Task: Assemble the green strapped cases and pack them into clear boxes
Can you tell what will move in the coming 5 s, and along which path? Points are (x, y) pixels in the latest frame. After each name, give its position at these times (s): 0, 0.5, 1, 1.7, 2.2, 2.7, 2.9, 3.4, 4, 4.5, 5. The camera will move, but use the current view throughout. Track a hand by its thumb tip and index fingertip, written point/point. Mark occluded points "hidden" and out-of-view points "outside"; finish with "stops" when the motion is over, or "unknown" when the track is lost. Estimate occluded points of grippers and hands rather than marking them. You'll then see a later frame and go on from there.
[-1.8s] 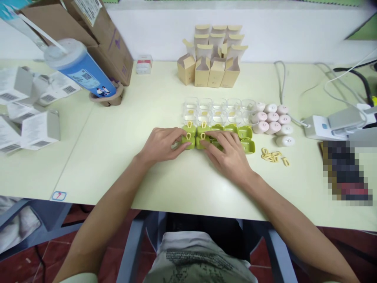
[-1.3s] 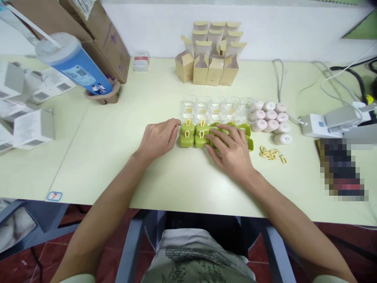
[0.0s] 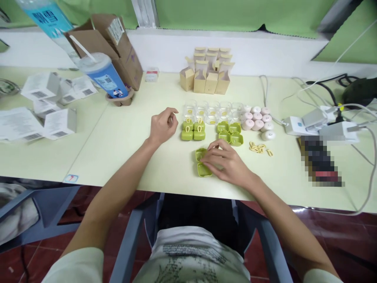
green case shell: (201, 155) (201, 155) (201, 155) (201, 155) (201, 155) (202, 154) (204, 147) (216, 128) (219, 137) (219, 136) (219, 133)
yellow loop strap: hidden hidden hidden hidden hidden hidden (257, 147) (223, 126) hidden hidden hidden
left hand: (173, 118)/(177, 115) (169, 117)/(172, 117) (204, 158)/(203, 155) (190, 150)/(210, 148) (189, 152)/(208, 150) (198, 157)/(203, 156) (203, 155)/(206, 144) (217, 137)/(222, 120) (219, 143)/(227, 129) (219, 144)/(228, 128) (220, 141)/(226, 123)
right hand: (204, 163)/(200, 163) (252, 154)/(249, 150) (254, 149)/(249, 149) (253, 148)/(250, 146) (251, 149)/(250, 146) (254, 149)/(250, 144) (261, 147)/(259, 144) (225, 128)/(223, 130) (221, 135)/(216, 139) (219, 136)/(215, 139) (223, 137)/(223, 127)

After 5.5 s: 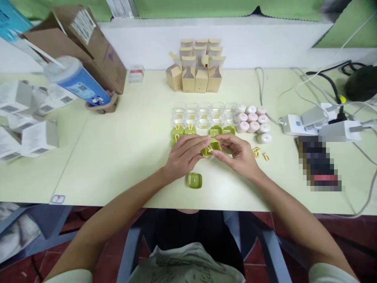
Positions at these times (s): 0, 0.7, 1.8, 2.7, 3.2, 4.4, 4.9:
green case shell: (211, 148) (217, 155) (215, 159) (220, 163) (187, 139) (195, 145) (195, 145)
yellow loop strap: (207, 150) (213, 157) (213, 157) (209, 157) (184, 136) hidden hidden
left hand: (209, 155)/(214, 142) (211, 156)/(222, 150) (213, 164)/(219, 149) (208, 154)/(207, 157) (178, 140)/(181, 136) (184, 141)/(190, 142) (184, 141)/(190, 142)
right hand: (211, 154)/(213, 142) (219, 155)/(221, 145) (216, 161)/(220, 147) (217, 166)/(219, 149) (215, 151)/(216, 143) (215, 155)/(211, 138) (219, 150)/(213, 138)

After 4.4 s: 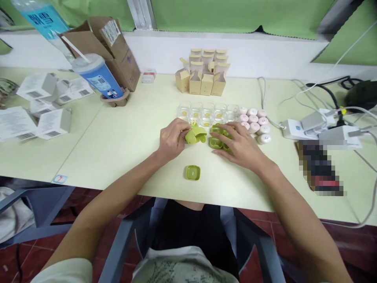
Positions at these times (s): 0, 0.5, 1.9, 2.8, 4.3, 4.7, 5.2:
green case shell: (196, 134) (196, 133) (203, 129) (204, 129) stops
green case shell: (193, 172) (193, 172) (193, 172) (193, 172) (202, 138) (200, 145) (205, 147)
yellow loop strap: hidden hidden hidden hidden (219, 130) (202, 145) (204, 146)
left hand: (186, 129)/(191, 131) (185, 129)/(191, 130) (178, 133)/(175, 120) (180, 135)/(180, 128) (205, 147)/(205, 126) (206, 155)/(208, 134) (208, 157)/(212, 138)
right hand: (214, 150)/(212, 133) (219, 147)/(214, 135) (203, 130)/(201, 128) (212, 132)/(207, 136) (217, 133)/(215, 127) (208, 150)/(203, 150) (211, 150)/(207, 153)

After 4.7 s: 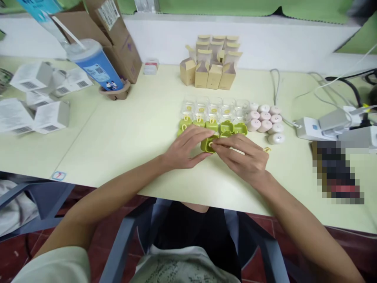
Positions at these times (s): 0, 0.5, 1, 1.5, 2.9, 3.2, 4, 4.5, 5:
green case shell: (209, 145) (212, 146) (213, 143) (214, 149) (214, 150) (215, 143) (221, 147) (228, 144) (233, 140)
yellow loop strap: (211, 144) (212, 146) (214, 148) (215, 150) hidden (218, 143) (220, 141) (222, 140) (224, 137)
left hand: (214, 155)/(219, 133) (216, 157)/(224, 137) (217, 157)/(221, 135) (217, 160)/(224, 141) (220, 165)/(216, 144) (220, 160)/(215, 139) (218, 158)/(222, 136) (217, 153)/(221, 135) (210, 144)/(213, 137)
right hand: (217, 149)/(212, 150) (220, 150)/(216, 153) (224, 152)/(216, 153) (221, 153)/(215, 158) (218, 153)/(215, 155) (224, 147)/(223, 143) (219, 148)/(219, 138) (226, 147)/(227, 137) (230, 145)/(227, 135)

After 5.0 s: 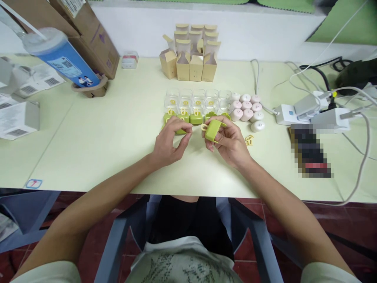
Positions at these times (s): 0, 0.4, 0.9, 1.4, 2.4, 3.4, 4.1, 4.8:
green case shell: (213, 130) (209, 134) (208, 136) (211, 136) (214, 141) (209, 146) (208, 118) (195, 130)
yellow loop strap: (204, 127) (201, 132) (200, 134) (202, 133) (204, 137) (198, 142) (206, 119) (196, 125)
left hand: (192, 136)/(193, 128) (196, 141)/(194, 124) (198, 146)/(194, 122) (196, 144)/(193, 122) (191, 133)/(193, 144) (198, 142)/(194, 149) (179, 123)/(180, 123) (179, 135)/(182, 132)
right hand: (208, 135)/(207, 125) (205, 138)/(204, 129) (204, 140)/(203, 129) (207, 139)/(206, 128) (208, 144)/(207, 132) (198, 151)/(203, 139) (209, 129)/(210, 107) (201, 133)/(194, 132)

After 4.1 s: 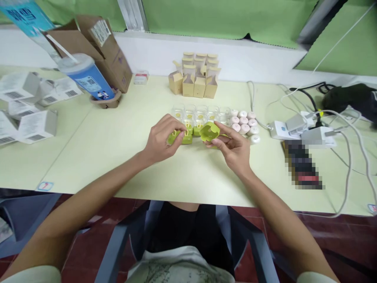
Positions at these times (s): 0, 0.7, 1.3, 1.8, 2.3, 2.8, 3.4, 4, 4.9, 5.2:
green case shell: (210, 132) (198, 142) (198, 140) (199, 141) (199, 141) (199, 141) (199, 141) (199, 141) hidden hidden
green case shell: (212, 131) (212, 131) (212, 131) (212, 131) (212, 131) (212, 131) (212, 135) (186, 164) (191, 137) (191, 142)
green case shell: hidden hidden hidden hidden hidden (213, 145) (216, 145) (196, 170) stops
yellow loop strap: (208, 133) (199, 137) (199, 135) (200, 135) (200, 135) (200, 135) (200, 135) (200, 135) hidden hidden
yellow loop strap: hidden hidden hidden hidden hidden hidden hidden (244, 155) (195, 138) (196, 142)
left hand: (186, 136)/(186, 136) (183, 145)/(187, 143) (186, 149)/(188, 141) (178, 149)/(172, 119) (178, 146)/(173, 120) (185, 149)/(177, 119) (173, 132)/(167, 115) (180, 170)/(191, 158) (193, 145)/(196, 127) (195, 150)/(203, 131)
right hand: (211, 142)/(212, 124) (204, 144)/(197, 144) (203, 145)/(200, 148) (204, 143)/(202, 133) (202, 143)/(199, 131) (222, 132)/(218, 129) (215, 139)/(212, 138) (244, 153)/(236, 150) (199, 142)/(193, 141) (196, 145)/(196, 149)

